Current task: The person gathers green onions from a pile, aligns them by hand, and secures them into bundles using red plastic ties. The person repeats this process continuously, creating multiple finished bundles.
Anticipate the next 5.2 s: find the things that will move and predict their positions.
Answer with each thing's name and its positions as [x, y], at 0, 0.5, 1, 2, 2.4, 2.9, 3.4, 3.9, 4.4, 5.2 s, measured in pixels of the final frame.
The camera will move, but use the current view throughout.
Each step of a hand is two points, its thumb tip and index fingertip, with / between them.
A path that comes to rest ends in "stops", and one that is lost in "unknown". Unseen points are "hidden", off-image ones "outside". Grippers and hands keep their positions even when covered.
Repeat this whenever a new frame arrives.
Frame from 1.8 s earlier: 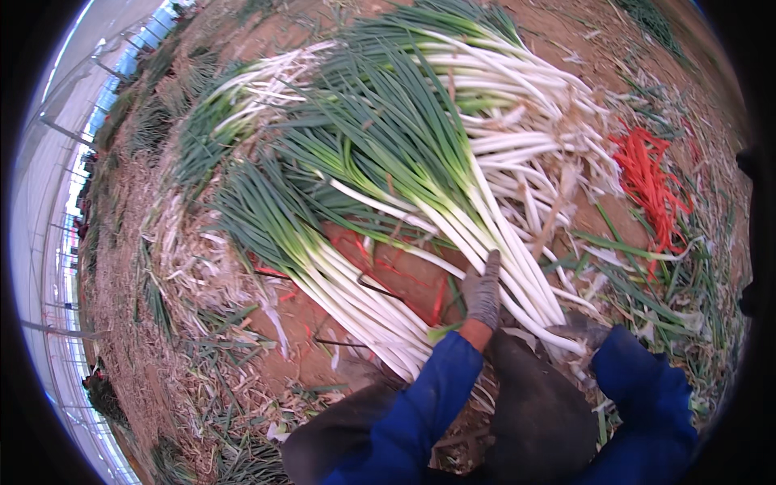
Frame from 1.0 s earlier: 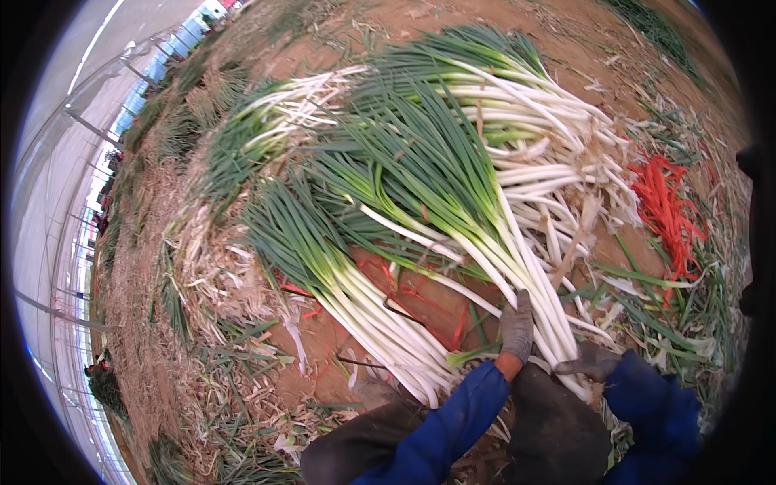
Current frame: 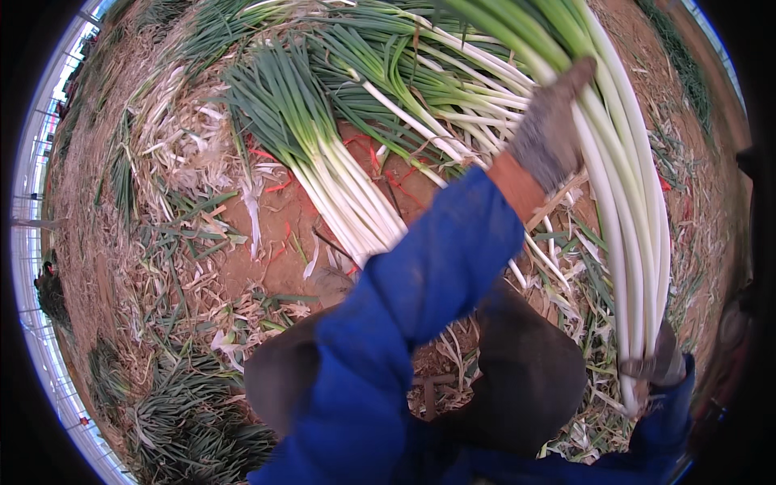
large bunch of green onions: [588, 85] [305, 110] [324, 161] [321, 163] [322, 173] [324, 166] [324, 175] [328, 176] [334, 181] [317, 162]
left hand: [572, 55]/[593, 61] [281, 84]/[295, 77] [312, 169]/[309, 187] [340, 172]/[329, 146] [337, 172]/[326, 148] [336, 164]/[322, 137] [332, 168]/[318, 139] [346, 197]/[323, 154] [340, 196]/[318, 153] [340, 151]/[328, 125]
right hand: [621, 366]/[627, 325] [387, 264]/[396, 241] [369, 299]/[395, 289] [369, 295]/[397, 288] [358, 278]/[387, 282] [355, 272]/[377, 284] [373, 307]/[397, 306] [375, 298]/[398, 300] [390, 287]/[401, 286] [451, 218]/[457, 214]

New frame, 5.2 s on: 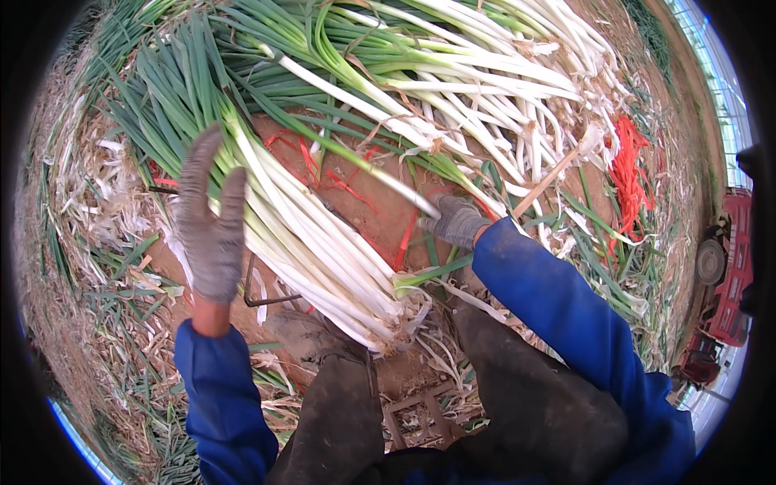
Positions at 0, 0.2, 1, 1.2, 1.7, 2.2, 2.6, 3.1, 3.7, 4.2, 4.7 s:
single green onion: [382, 177] [361, 147] [324, 167] [329, 180] [336, 154] [346, 162] [317, 178] [300, 82] outside [393, 115] [397, 123]
single green onion: [339, 97] [339, 97] [376, 118] [346, 177] [363, 133] [370, 144] [336, 165] [340, 53] outside [427, 110] [435, 122]
bunch of green onions: [443, 87] [443, 87] [443, 87] [443, 87] [443, 87] [455, 54] [456, 98] hidden hidden [494, 81] [492, 106]
left hand: [257, 178]/[232, 140] [380, 233]/[369, 203] [379, 199]/[385, 197] [399, 210]/[408, 212] [437, 217]/[432, 202] [435, 217]/[433, 206] [422, 225]/[421, 210] [432, 95]/[441, 88] [500, 36]/[483, 37] [454, 144]/[461, 146] [462, 155]/[458, 152]
right hand: [425, 217]/[431, 208] [405, 202]/[410, 196] [496, 200]/[496, 197] [508, 274]/[496, 260] [502, 100]/[506, 65] [509, 99]/[512, 64] [550, 157]/[553, 138] unknown

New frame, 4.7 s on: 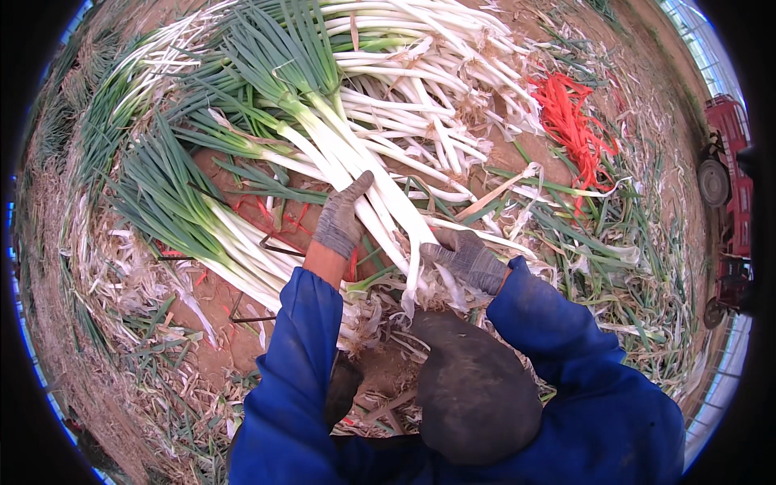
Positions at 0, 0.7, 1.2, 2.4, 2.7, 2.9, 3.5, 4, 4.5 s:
single green onion: [321, 164] [321, 174] [326, 175] [334, 179] [334, 180] [323, 173] hidden hidden hidden
single green onion: [335, 158] [335, 169] [339, 168] [349, 170] [348, 173] [336, 167] hidden hidden hidden
bunch of green onions: [342, 139] [349, 142] [348, 150] [356, 148] [348, 151] [343, 153] [342, 161] [377, 158] [163, 179]
left hand: [368, 175]/[371, 171] [380, 198]/[384, 193] [382, 200]/[386, 198] [384, 190]/[393, 188] [382, 193]/[388, 192] [367, 180]/[378, 179] [391, 196]/[394, 187] [357, 143]/[374, 138] [114, 177]/[124, 153]
right hand: [424, 248]/[424, 244] [441, 213]/[440, 221] [423, 238]/[436, 239] [427, 226]/[429, 219] [417, 235]/[418, 219] [431, 247]/[430, 229] [434, 269]/[427, 252] [498, 320]/[491, 294] [297, 317]/[305, 292]

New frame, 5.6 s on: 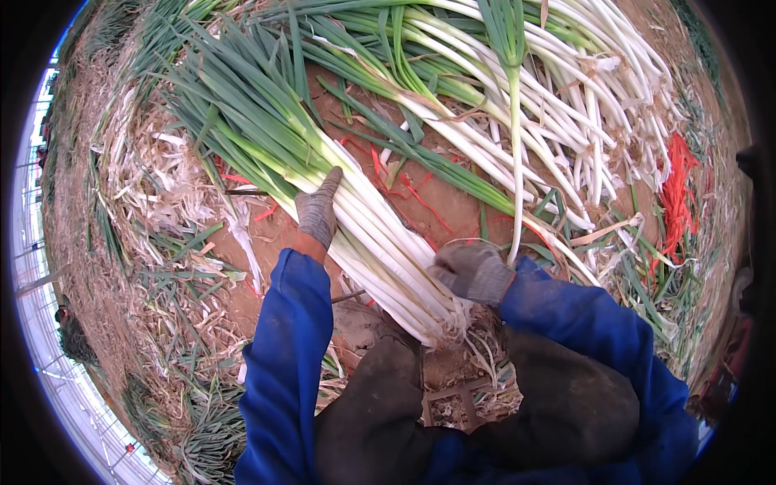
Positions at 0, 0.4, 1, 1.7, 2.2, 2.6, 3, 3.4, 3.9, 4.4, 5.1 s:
bunch of green onions: [337, 184] [333, 181] [343, 177] [344, 182] [357, 205] [354, 204] [356, 201] [358, 205] [358, 209] [355, 204] [333, 187]
left hand: [340, 167]/[327, 176] [323, 184]/[328, 176] [365, 166]/[362, 149] [365, 157]/[362, 147] [386, 207]/[385, 181] [383, 210]/[376, 189] [385, 210]/[384, 185] [385, 202]/[382, 179] [385, 203]/[381, 182] [388, 210]/[382, 189] [348, 169]/[332, 152]
right hand: [429, 277]/[442, 270] [391, 282]/[412, 297] [397, 287]/[420, 302] [410, 297]/[440, 306] [436, 252]/[445, 257] [438, 277]/[445, 265] [437, 269]/[443, 264] [450, 275]/[459, 268] [447, 273]/[459, 264] [427, 266]/[447, 264] [408, 263]/[432, 285]

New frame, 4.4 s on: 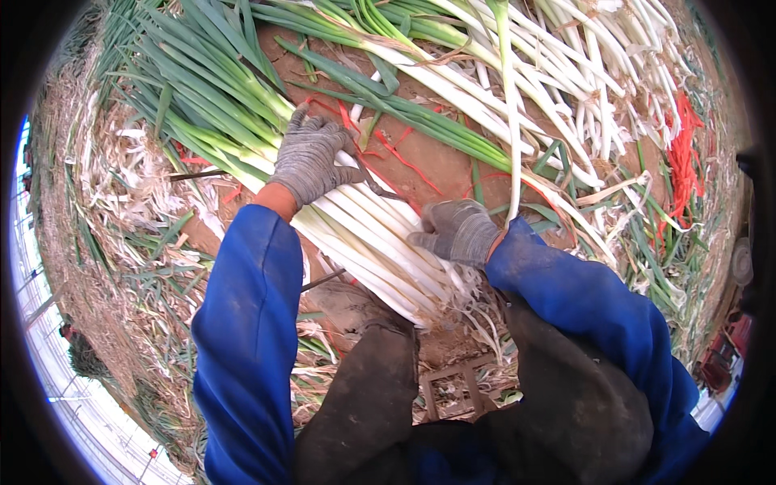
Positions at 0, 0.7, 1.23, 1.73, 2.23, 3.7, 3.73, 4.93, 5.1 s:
bunch of green onions: [318, 176] [289, 160] [305, 163] [308, 167] [300, 156] stops
bunch of three green onions: [430, 73] [430, 73] [430, 73] [430, 71] [507, 57] [462, 122] [464, 122] [459, 111] [466, 118]
left hand: [354, 178]/[346, 154] [304, 137]/[284, 120] [300, 137]/[285, 117] [314, 161]/[300, 128] [322, 131]/[315, 108] [437, 94]/[433, 91] [436, 90]/[432, 88] [462, 87]/[468, 89] [467, 94]/[476, 95]
right hand: [407, 238]/[430, 233] [385, 237]/[415, 259] [488, 129]/[496, 117] [470, 126]/[488, 82] [573, 128]/[579, 108] [557, 238]/[540, 218] [561, 229]/[544, 210] [551, 256]/[531, 246] [554, 235]/[532, 238]

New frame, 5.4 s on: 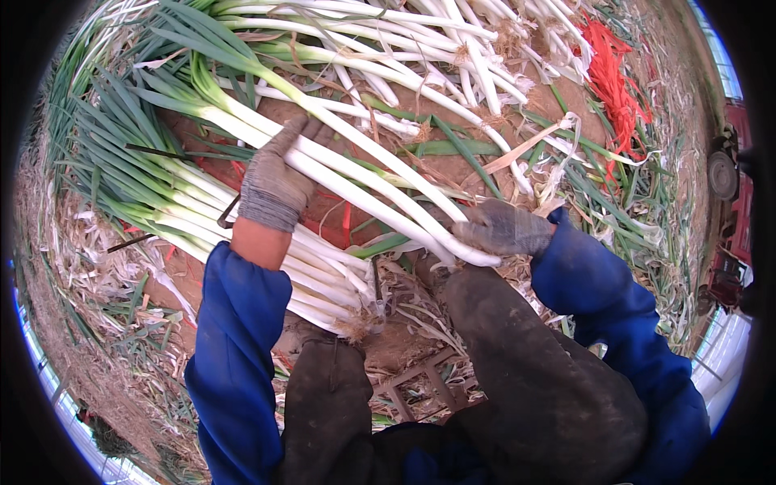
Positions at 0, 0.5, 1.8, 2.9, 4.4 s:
bunch of three green onions: [303, 143] [306, 133] [200, 253] [213, 240] [207, 249]
left hand: [298, 120]/[312, 111] [300, 106]/[316, 99] [184, 226]/[193, 221] [198, 228]/[202, 232] [194, 204]/[170, 186]
right hand: [449, 230]/[450, 229] [454, 247]/[454, 246] [343, 330]/[377, 314] [306, 304]/[330, 279] [323, 297]/[350, 285]

